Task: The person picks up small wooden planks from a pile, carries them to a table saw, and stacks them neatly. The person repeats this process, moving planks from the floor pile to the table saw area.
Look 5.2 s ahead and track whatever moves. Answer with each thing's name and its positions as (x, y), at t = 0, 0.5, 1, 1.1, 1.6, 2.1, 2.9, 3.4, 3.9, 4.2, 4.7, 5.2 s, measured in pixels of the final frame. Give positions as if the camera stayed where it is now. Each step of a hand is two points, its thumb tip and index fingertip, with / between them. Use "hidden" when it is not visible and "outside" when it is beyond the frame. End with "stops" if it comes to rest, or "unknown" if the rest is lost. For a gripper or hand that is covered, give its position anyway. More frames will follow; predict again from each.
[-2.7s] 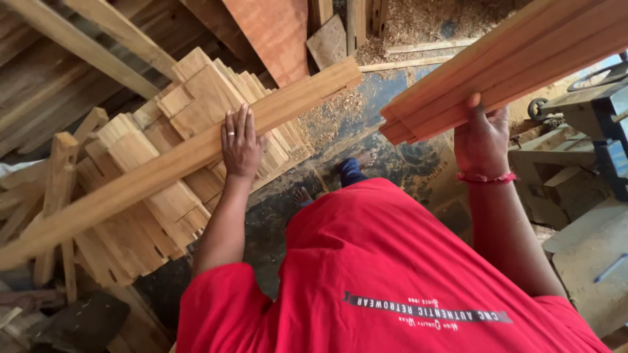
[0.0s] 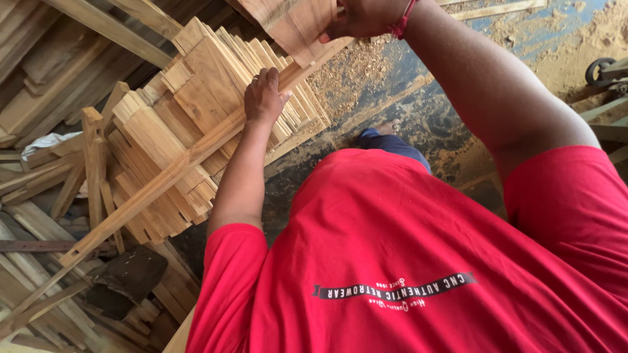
long wooden rail with mortise slots: (206, 147) (197, 158) (182, 171) (180, 168) (206, 137) (403, 69) hidden hidden hidden hidden hidden hidden
bundle of striped tenoned planks: (299, 22) (290, 1) outside (489, 1) (575, 112) outside outside outside outside outside outside outside
left hand: (289, 94)/(275, 80) (290, 94)/(275, 74) (289, 96)/(274, 75) (290, 94)/(273, 70) (289, 99)/(272, 78) outside/(624, 30) outside outside outside outside outside outside
right hand: (322, 40)/(315, 5) (322, 38)/(325, 19) (430, 12)/outside (448, 45)/(466, 19) (572, 120)/(558, 108) outside outside outside (624, 162)/(602, 161) outside/(616, 158) outside outside/(627, 152)

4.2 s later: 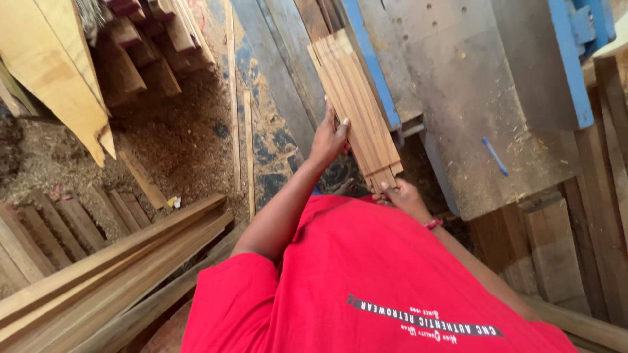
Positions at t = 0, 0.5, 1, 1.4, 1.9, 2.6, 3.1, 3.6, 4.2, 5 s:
bundle of striped tenoned planks: (355, 110) (351, 101) (351, 102) (377, 144) (292, 141) (26, 50) (10, 50) stops
straw hand broom: (91, 18) (91, 18) (91, 18) (91, 18) (91, 18) (91, 18) (91, 18) outside outside hidden
left hand: (347, 121)/(324, 95) (342, 112)/(316, 85) (344, 114)/(319, 88) (364, 168)/(346, 140) (315, 203)/(307, 184) (28, 80)/(47, 89) (93, 152)/(98, 169) (98, 137)/(125, 133) (101, 137)/(115, 130) (154, 195)/(162, 198)
right hand: (384, 184)/(381, 189) (380, 174)/(377, 178) (382, 176)/(378, 178) (397, 212)/(398, 212) (348, 207)/(342, 199) (284, 191)/(293, 190) (221, 130)/(235, 135) outside outside (208, 89)/(214, 86)

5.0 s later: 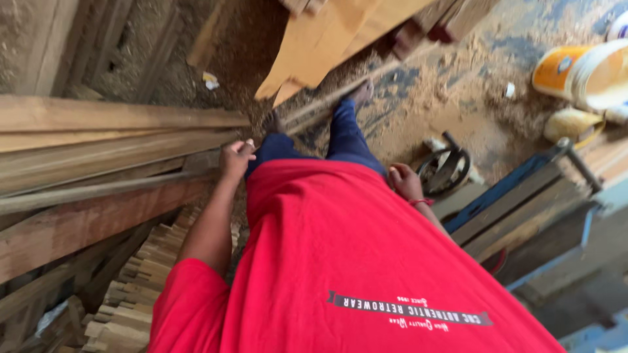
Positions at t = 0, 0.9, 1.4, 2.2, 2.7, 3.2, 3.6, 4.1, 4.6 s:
long wooden rail with mortise slots: hidden (160, 315) (160, 315) (137, 337) outside outside outside stops
stack of longer tenoned planks: hidden hidden (128, 343) (128, 343) (128, 343) (128, 343) (128, 343) (128, 343) (133, 326)
left hand: (250, 143)/(251, 148) (244, 310)/(249, 301) outside (148, 343)/(151, 337) outside outside outside outside (146, 336)/(135, 338)
right hand: (390, 164)/(393, 160) (284, 242)/(285, 231) (197, 319)/(191, 300) outside outside outside (69, 350)/(53, 348) outside (154, 335)/(161, 311)

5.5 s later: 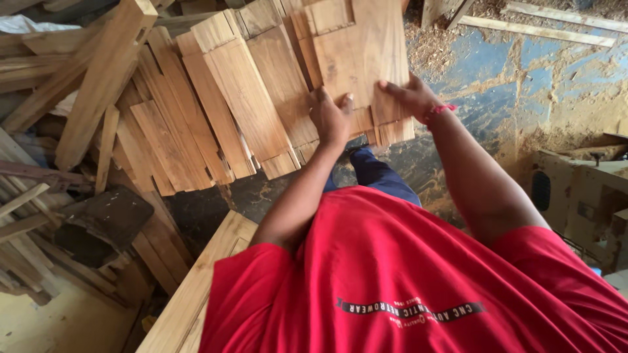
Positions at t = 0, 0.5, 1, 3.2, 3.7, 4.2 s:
stack of longer tenoned planks: (383, 59) (392, 71) (408, 89) hidden outside outside
stack of short tenoned planks: (341, 67) (349, 80) (366, 98) outside outside outside
left hand: (348, 97)/(323, 86) (349, 83)/(311, 72) (362, 89)/(330, 80) outside outside outside
right hand: (380, 86)/(389, 81) (392, 87)/(409, 81) (404, 108)/(403, 101) unknown

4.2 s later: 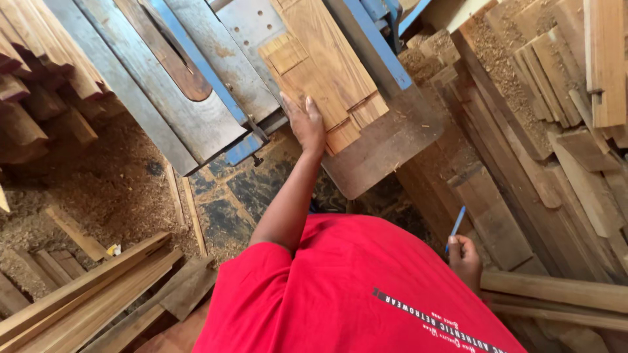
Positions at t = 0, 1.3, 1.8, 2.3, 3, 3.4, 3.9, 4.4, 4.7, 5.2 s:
stack of short tenoned planks: (309, 93) (323, 88) (323, 88) (323, 88) (323, 88) (323, 88) (323, 88) (323, 88) (323, 88) hidden
pale orange tenoned plank: hidden hidden hidden outside outside outside outside (278, 349) (262, 304) (289, 115)
bundle of tenoned planks with dark knot: hidden hidden hidden hidden hidden hidden outside (240, 347) (236, 289) (255, 182)
left hand: (312, 99)/(282, 94) (421, 165)/(412, 167) (388, 309)/(381, 305) outside outside outside (301, 348)/(300, 333) (270, 321)/(273, 302) (246, 281)/(253, 260) (225, 189)/(237, 169)
right hand: (451, 239)/(450, 241) outside (554, 173)/(559, 166) (388, 230)/(395, 221) outside outside outside/(306, 348) outside (298, 316)/(258, 318) (311, 187)/(325, 127)

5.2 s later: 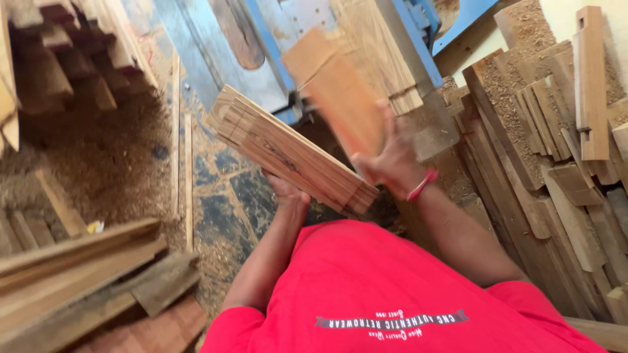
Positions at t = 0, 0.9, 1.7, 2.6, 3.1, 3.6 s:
pale orange tenoned plank: (339, 96) (402, 64) stops
bundle of tenoned planks with dark knot: (289, 157) (349, 68) (363, 69) (312, 145) (290, 175) (275, 145)
left hand: (261, 158)/(275, 141) (326, 76)/(342, 78) (362, 95)/(348, 95) (282, 135)/(299, 140) (257, 166)/(271, 171) (222, 157)/(229, 157)
right hand: (353, 159)/(380, 102) (355, 112)/(378, 65) (407, 121)/(427, 113) (374, 195)/(367, 185) (342, 223)/(336, 209) (317, 200)/(314, 196)

